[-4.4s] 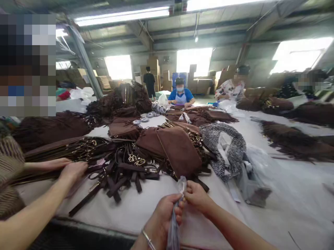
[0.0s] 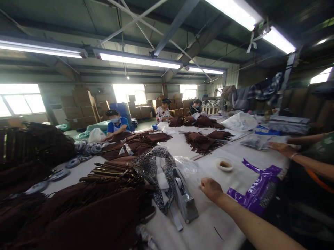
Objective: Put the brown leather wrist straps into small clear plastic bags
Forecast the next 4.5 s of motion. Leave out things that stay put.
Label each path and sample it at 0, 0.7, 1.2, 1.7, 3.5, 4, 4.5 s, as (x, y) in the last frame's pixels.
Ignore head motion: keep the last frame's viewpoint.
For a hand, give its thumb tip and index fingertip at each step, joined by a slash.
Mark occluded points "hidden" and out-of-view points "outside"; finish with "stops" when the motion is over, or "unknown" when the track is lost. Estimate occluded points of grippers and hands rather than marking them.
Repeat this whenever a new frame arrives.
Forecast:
small clear plastic bag: hidden (204, 186) outside outside hidden hidden hidden
right hand: (201, 187)/(202, 188) (203, 182)/(209, 191) outside/(142, 245) outside/(150, 247) (181, 210)/(176, 205) (223, 168)/(226, 168) (205, 175)/(210, 184)

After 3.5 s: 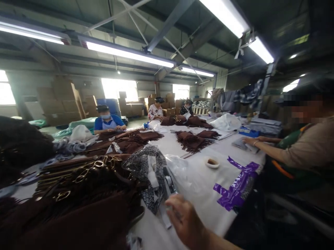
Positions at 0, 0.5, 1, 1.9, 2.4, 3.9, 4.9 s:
right hand: (169, 208)/(165, 204) (210, 166)/(213, 166) (194, 172)/(198, 182) outside outside outside outside

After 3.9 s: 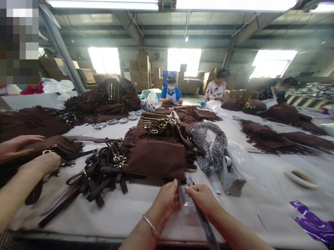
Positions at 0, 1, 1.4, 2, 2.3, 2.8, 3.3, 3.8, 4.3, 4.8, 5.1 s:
small clear plastic bag: (185, 199) (176, 193) (177, 192) (175, 191) (174, 192) (177, 193) (178, 190) (180, 189) (180, 191) (178, 194) (178, 196)
left hand: (180, 179)/(183, 185) (173, 184)/(172, 185) (178, 181)/(180, 191) (177, 190)/(180, 193) (175, 193)/(177, 193) (176, 188)/(179, 199) (180, 187)/(180, 198) (183, 187)/(181, 198) (179, 191)/(181, 200) (175, 197)/(178, 203) (175, 200)/(178, 203)
right hand: (184, 186)/(193, 200) (180, 187)/(181, 194) (182, 186)/(181, 193) (180, 188)/(180, 191) (177, 188)/(176, 190) (179, 192)/(180, 195) (233, 178)/(229, 171) (243, 174)/(241, 176) (239, 196)/(242, 201) (179, 193)/(183, 205) (179, 191)/(184, 202)

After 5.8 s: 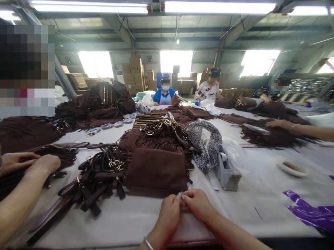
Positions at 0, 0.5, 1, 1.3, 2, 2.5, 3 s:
brown fringed pouch: (156, 169) (156, 169) (156, 169) (156, 169) (159, 169) (187, 155) (194, 146)
brown wrist strap in clear sleeve: hidden hidden hidden hidden (216, 219) (213, 195) (211, 172)
small clear plastic bag: (181, 197) (180, 195) (179, 198) (180, 196) (170, 192) (191, 188) (195, 165)
left hand: (180, 195)/(182, 205) (180, 198)/(180, 204) (183, 197)/(184, 209) (180, 197)/(179, 205) (163, 178)/(164, 183) (173, 157)/(171, 149) (185, 149)/(187, 149)
right hand: (185, 198)/(182, 205) (185, 199)/(182, 204) (180, 197)/(185, 207) (179, 192)/(174, 195) (215, 211)/(209, 212) unknown

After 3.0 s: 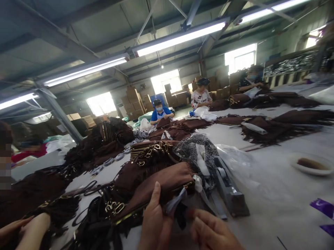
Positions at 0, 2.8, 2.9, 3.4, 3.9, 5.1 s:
brown fringed pouch: (159, 186) (158, 132) stops
bunch of brown fringed pouches: hidden (142, 148) (142, 148) (150, 146) (148, 145) (153, 146)
left hand: (162, 184)/(167, 182) (175, 132)/(172, 133) (173, 148)/(171, 146) (145, 145)/(148, 138) (148, 148)/(148, 145) (117, 185)/(126, 176)

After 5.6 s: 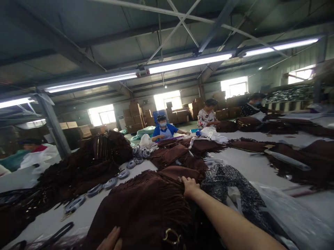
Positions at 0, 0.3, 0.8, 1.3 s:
bunch of brown fringed pouches: (172, 174) (169, 172) (153, 135) (128, 226)
right hand: (182, 187)/(183, 180) (183, 172)/(185, 170) (176, 140)/(174, 136) outside/(149, 238)

